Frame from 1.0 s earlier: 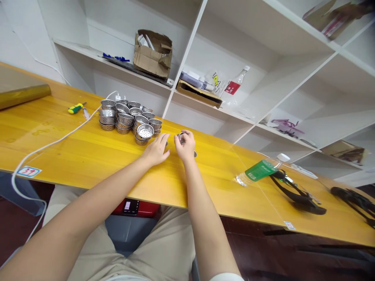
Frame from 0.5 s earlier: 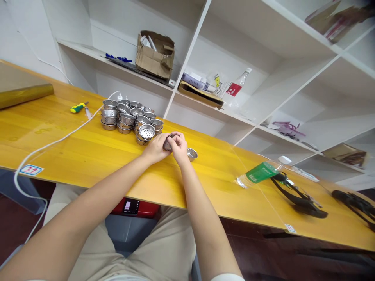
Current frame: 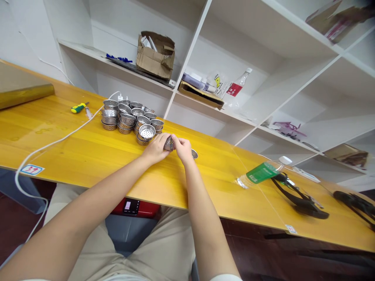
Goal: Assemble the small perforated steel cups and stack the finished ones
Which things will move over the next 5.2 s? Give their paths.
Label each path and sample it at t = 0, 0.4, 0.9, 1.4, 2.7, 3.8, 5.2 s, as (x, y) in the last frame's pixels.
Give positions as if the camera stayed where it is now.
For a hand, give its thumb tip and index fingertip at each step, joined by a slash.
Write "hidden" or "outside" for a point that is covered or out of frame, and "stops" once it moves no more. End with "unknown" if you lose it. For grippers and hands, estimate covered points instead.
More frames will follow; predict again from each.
small perforated steel cup: (169, 144) (168, 146) (168, 146) (169, 145) (170, 146) (169, 145) (171, 135)
left hand: (168, 149)/(172, 137) (167, 151)/(174, 136) (168, 151)/(174, 138) (170, 150)/(173, 136) (172, 153)/(172, 137) (173, 151)/(171, 140) (169, 148)/(169, 130)
right hand: (171, 135)/(175, 148) (169, 137)/(177, 151) (170, 137)/(178, 150) (175, 134)/(181, 148) (181, 135)/(176, 138) (181, 140)/(176, 142) (170, 141)/(169, 141)

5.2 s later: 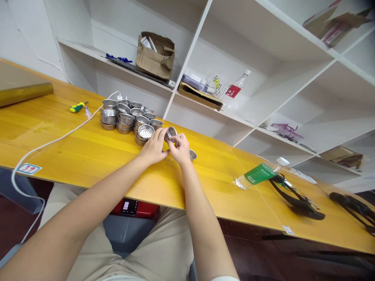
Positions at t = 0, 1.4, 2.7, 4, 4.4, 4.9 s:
small perforated steel cup: (171, 135) (168, 143) (164, 150) (166, 148) (166, 149) (163, 153)
small perforated steel cup: (192, 155) (192, 155) (192, 155) hidden (181, 140) (165, 136)
left hand: (168, 149)/(169, 130) (169, 149)/(172, 136) (167, 155)/(165, 148) (169, 153)/(170, 143) (170, 152)/(174, 138) (165, 141)/(170, 125)
right hand: (169, 141)/(168, 141) (184, 131)/(182, 141) (176, 150)/(178, 148) (186, 154)/(187, 148) (180, 141)/(181, 133) (163, 139)/(168, 130)

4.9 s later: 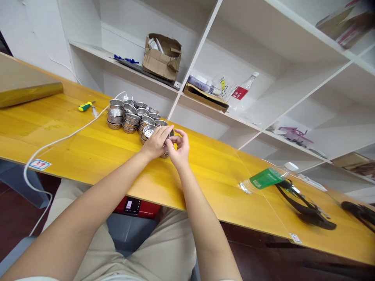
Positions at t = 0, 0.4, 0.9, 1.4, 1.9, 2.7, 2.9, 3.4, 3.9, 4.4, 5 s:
small perforated steel cup: (171, 137) (173, 143) (171, 144) (170, 139) (171, 144) stops
left hand: (170, 142)/(175, 126) (168, 145)/(178, 133) (170, 146)/(179, 134) (171, 145)/(174, 130) (175, 150)/(174, 141) (173, 151)/(175, 140) (174, 152)/(173, 135) (175, 149)/(171, 136) (175, 151)/(171, 136) (176, 142)/(173, 135) (176, 153)/(172, 137)
right hand: (168, 140)/(173, 131) (178, 131)/(174, 145) (177, 134)/(182, 149) (190, 130)/(188, 144) (190, 140)/(185, 140) (184, 152)/(182, 153) stops

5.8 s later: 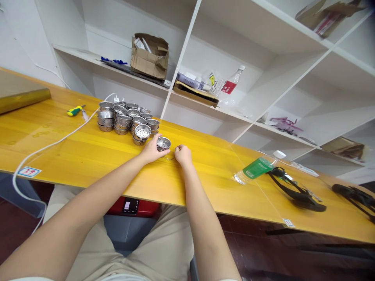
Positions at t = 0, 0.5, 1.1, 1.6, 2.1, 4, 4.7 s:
right hand: (178, 148)/(175, 150) (178, 143)/(175, 147) (177, 137)/(175, 145) (175, 138)/(172, 145) (173, 138)/(171, 145) unknown

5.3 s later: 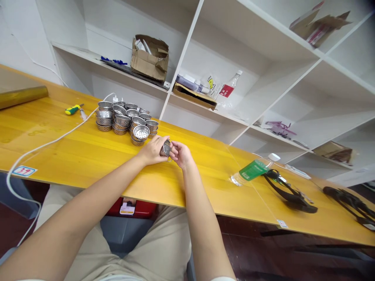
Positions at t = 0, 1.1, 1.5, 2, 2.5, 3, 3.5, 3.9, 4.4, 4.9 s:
small perforated steel cup: (165, 148) (166, 148) (165, 147) (166, 143) (172, 141) (176, 143) (177, 144) (171, 144) (163, 147) (162, 148)
left hand: (167, 156)/(171, 138) (168, 156)/(172, 139) (168, 155)/(172, 140) (168, 151)/(168, 134) (166, 147)/(166, 134) (166, 153)/(160, 154) (165, 155)/(161, 149) stops
right hand: (172, 140)/(173, 146) (171, 140)/(173, 146) (172, 140)/(174, 146) (168, 140)/(172, 141) (176, 141)/(176, 143) (181, 143)/(179, 146) (181, 145)/(179, 148) (174, 144)/(175, 146) (167, 144)/(167, 146) (173, 151)/(175, 151)

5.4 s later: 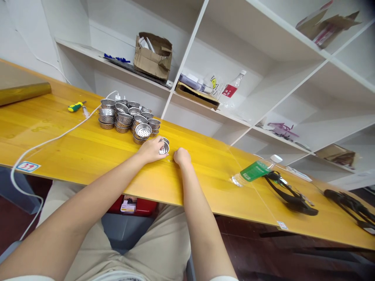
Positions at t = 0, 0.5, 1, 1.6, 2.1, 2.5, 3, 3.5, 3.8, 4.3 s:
left hand: (167, 155)/(163, 150) (167, 155)/(163, 150) (167, 154)/(163, 149) (167, 154)/(163, 148) (166, 153)/(166, 144) (165, 151)/(167, 135) stops
right hand: (175, 153)/(175, 154) (176, 156)/(177, 157) (174, 155)/(176, 156) (179, 149)/(177, 150) (180, 145)/(176, 148) (184, 143)/(183, 140) (172, 141)/(172, 142) (179, 135)/(175, 139) (176, 136)/(173, 141) (175, 135)/(173, 140)

